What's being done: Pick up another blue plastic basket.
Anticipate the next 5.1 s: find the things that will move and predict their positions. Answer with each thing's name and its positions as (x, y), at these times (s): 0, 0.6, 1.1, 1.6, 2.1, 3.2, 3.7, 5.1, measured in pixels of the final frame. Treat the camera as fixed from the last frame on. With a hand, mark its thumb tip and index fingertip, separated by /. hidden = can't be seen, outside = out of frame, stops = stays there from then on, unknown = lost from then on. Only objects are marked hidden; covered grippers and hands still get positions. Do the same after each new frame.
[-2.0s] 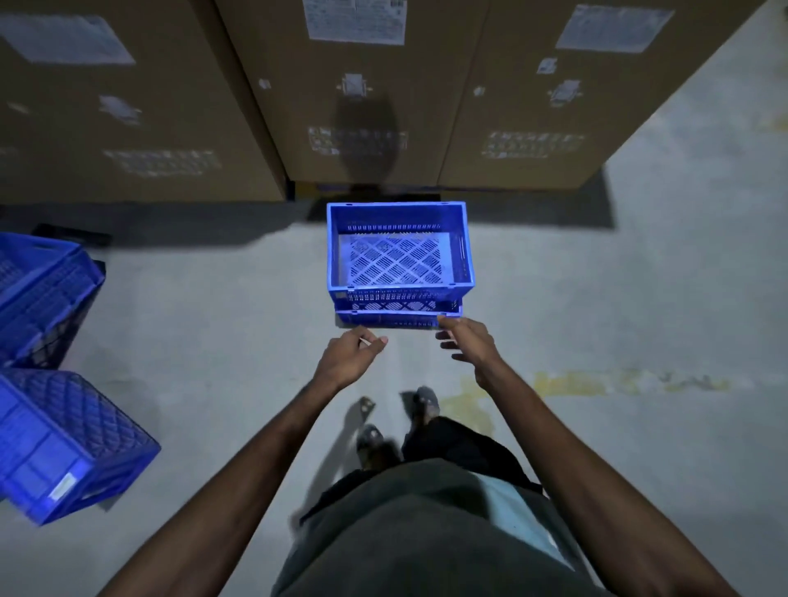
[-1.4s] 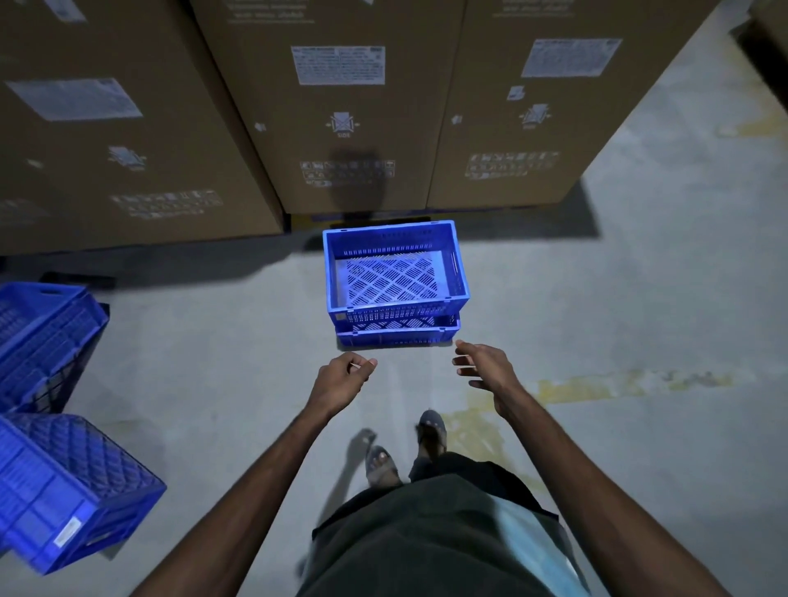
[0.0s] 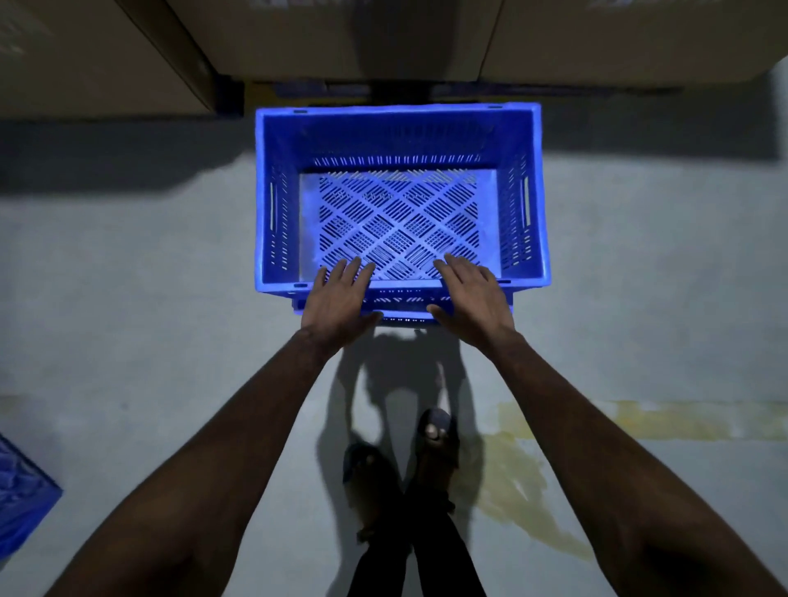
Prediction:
blue plastic basket: (401, 207) (401, 216) (401, 236) (403, 237) (406, 238) (402, 255) (402, 255) hidden
left hand: (379, 312)/(368, 262) (348, 302)/(364, 270) (339, 325)/(357, 298) (348, 327)/(364, 302) (359, 326)/(367, 300) unknown
right hand: (433, 307)/(443, 263) (453, 298)/(447, 279) (446, 325)/(439, 312) (452, 323)/(446, 308) (443, 326)/(445, 309) unknown

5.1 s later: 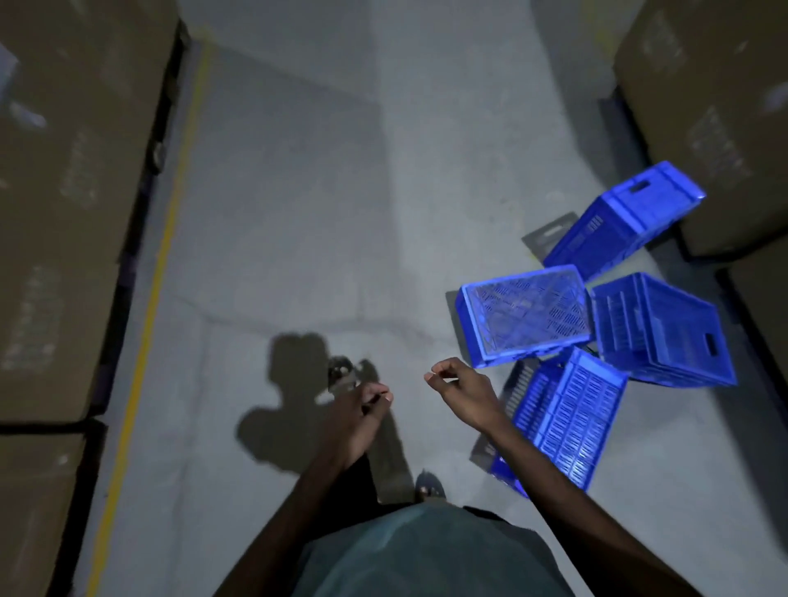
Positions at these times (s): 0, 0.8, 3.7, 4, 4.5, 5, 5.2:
blue plastic basket: (624, 222) (624, 222) (616, 192) (561, 200) (543, 219) (551, 207) (551, 207)
left hand: (392, 394)/(391, 393) (439, 116)/(440, 117) (624, 151)/(618, 170) (563, 162)/(554, 178) (550, 182)/(545, 191) (585, 164)/(581, 165) (588, 178)/(585, 180)
right hand: (426, 377)/(432, 377) (462, 134)/(464, 142) (632, 192)/(620, 213) (611, 193)/(602, 208) (578, 214)/(583, 231) (571, 214)/(573, 227) (533, 236)/(527, 243)

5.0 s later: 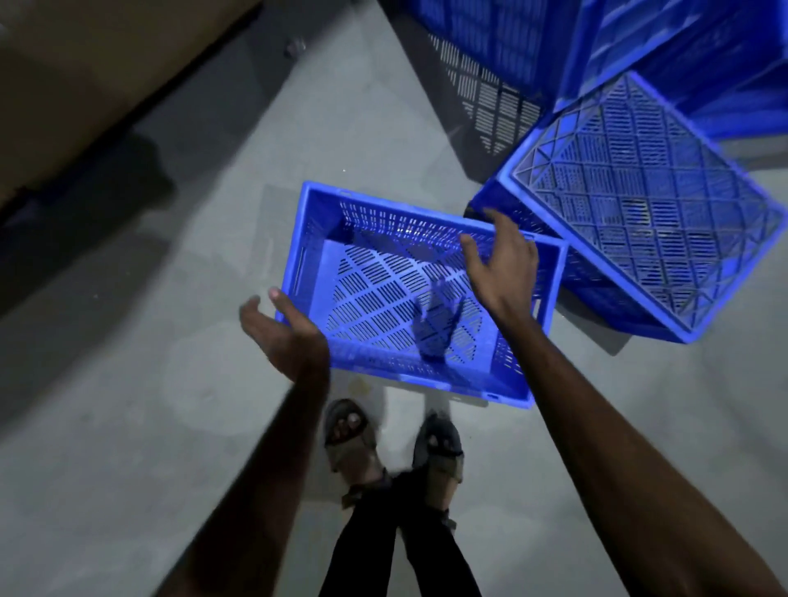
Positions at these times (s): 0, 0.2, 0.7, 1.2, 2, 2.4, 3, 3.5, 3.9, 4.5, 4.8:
blue plastic basket: (419, 295) (419, 295) (419, 298) (419, 297) (453, 369) hidden hidden hidden hidden hidden hidden
left hand: (272, 294)/(260, 303) (286, 262)/(271, 268) (290, 219)/(296, 256) (297, 227)/(313, 271) (266, 265)/(297, 332) unknown
right hand: (468, 238)/(486, 217) (560, 286)/(563, 289) (566, 291)/(527, 311) (553, 279)/(512, 306) (653, 330)/(589, 376) outside unknown

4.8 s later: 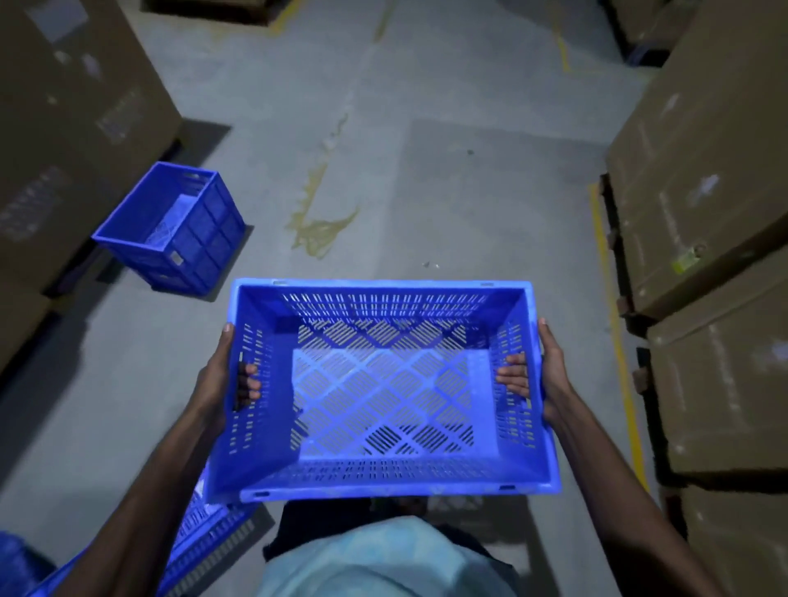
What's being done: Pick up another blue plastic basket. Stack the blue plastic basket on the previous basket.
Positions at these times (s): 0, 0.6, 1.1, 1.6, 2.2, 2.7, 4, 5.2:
blue plastic basket: (384, 391) (328, 194) (272, 120) (202, 93) (132, 136) (137, 176) (128, 175) (128, 175)
left hand: (232, 324)/(252, 371) (210, 154)/(234, 190) (164, 89)/(190, 126) (100, 76)/(133, 112) (38, 143)/(74, 159) (63, 190)/(93, 202) (73, 170)/(93, 184) (180, 119)/(187, 126)
right hand: (537, 315)/(507, 366) (405, 111)/(400, 147) (318, 42)/(321, 73) (212, 21)/(226, 44) (130, 75)/(146, 87) (134, 123)/(148, 132) (142, 99)/(162, 112) (195, 103)/(206, 108)

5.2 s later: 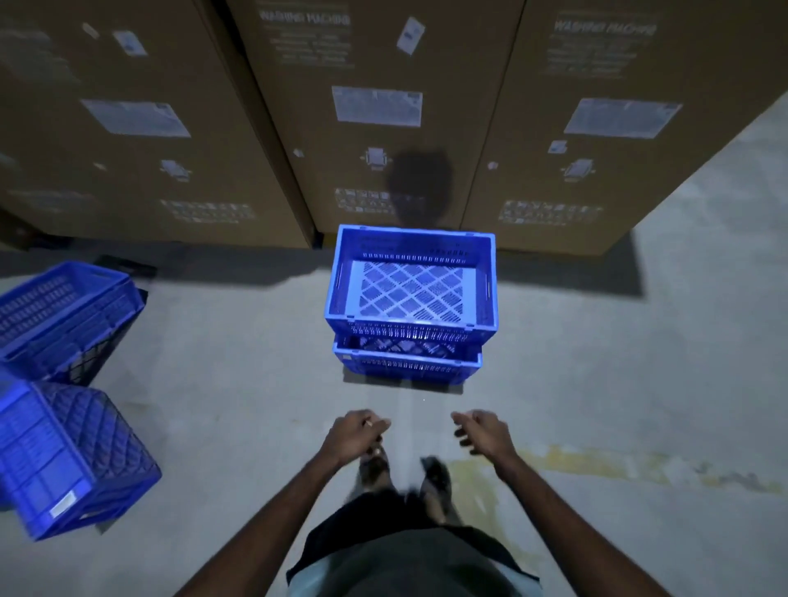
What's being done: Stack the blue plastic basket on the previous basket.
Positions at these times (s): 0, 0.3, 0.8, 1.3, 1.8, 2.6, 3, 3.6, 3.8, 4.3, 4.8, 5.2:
blue plastic basket: (412, 286) (412, 286) (414, 281) (412, 283) (413, 290) (411, 300) (412, 300) (412, 306) (412, 306) (412, 306) (412, 306) hidden
left hand: (388, 422)/(379, 437) (378, 358)/(368, 358) (399, 331)/(394, 305) (379, 326)/(383, 310) (382, 330)/(383, 319) (382, 339)/(379, 334) (395, 350)/(385, 328) (398, 361)/(402, 364) (378, 405)/(384, 408) (242, 481)/(251, 478) outside outside
right hand: (454, 417)/(458, 433) (428, 346)/(438, 355) (424, 334)/(434, 310) (433, 328)/(434, 319) (435, 336)/(435, 330) (434, 348)/(433, 342) (427, 350)/(436, 332) (427, 369)/(444, 340) (420, 407)/(431, 374) (293, 456)/(302, 419) outside outside

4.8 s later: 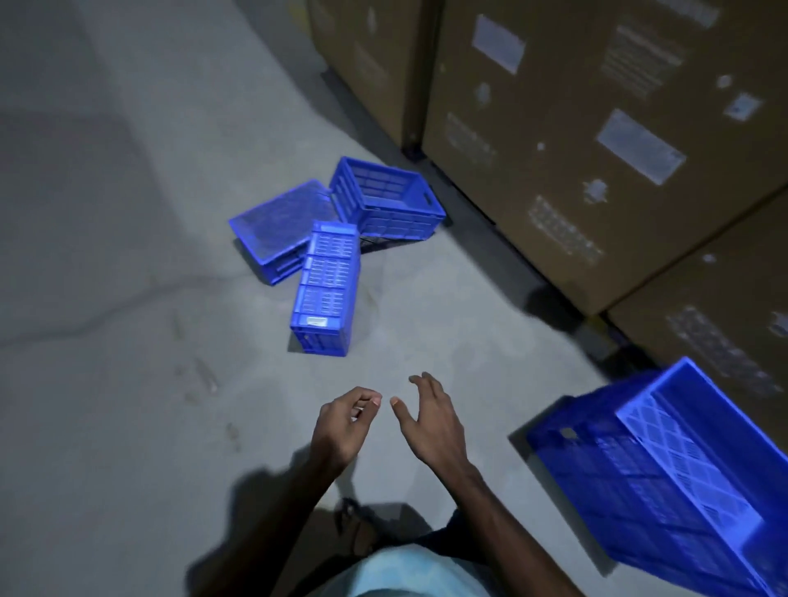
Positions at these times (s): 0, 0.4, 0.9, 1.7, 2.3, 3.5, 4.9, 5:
blue plastic basket: (387, 199) (387, 199) (387, 199) (387, 199) (387, 199) (387, 199) (393, 223) (393, 228)
left hand: (375, 402)/(380, 405) (221, 316)/(228, 321) (103, 182)/(109, 189) (44, 51)/(50, 56) outside (250, 47)/(248, 48) (375, 162)/(385, 158) (376, 167)/(384, 162)
right hand: (398, 397)/(412, 376) (250, 308)/(269, 295) (129, 185)/(150, 181) (60, 49)/(85, 56) outside/(168, 11) (220, 47)/(220, 68) (355, 175)/(346, 193) (358, 177)/(345, 196)

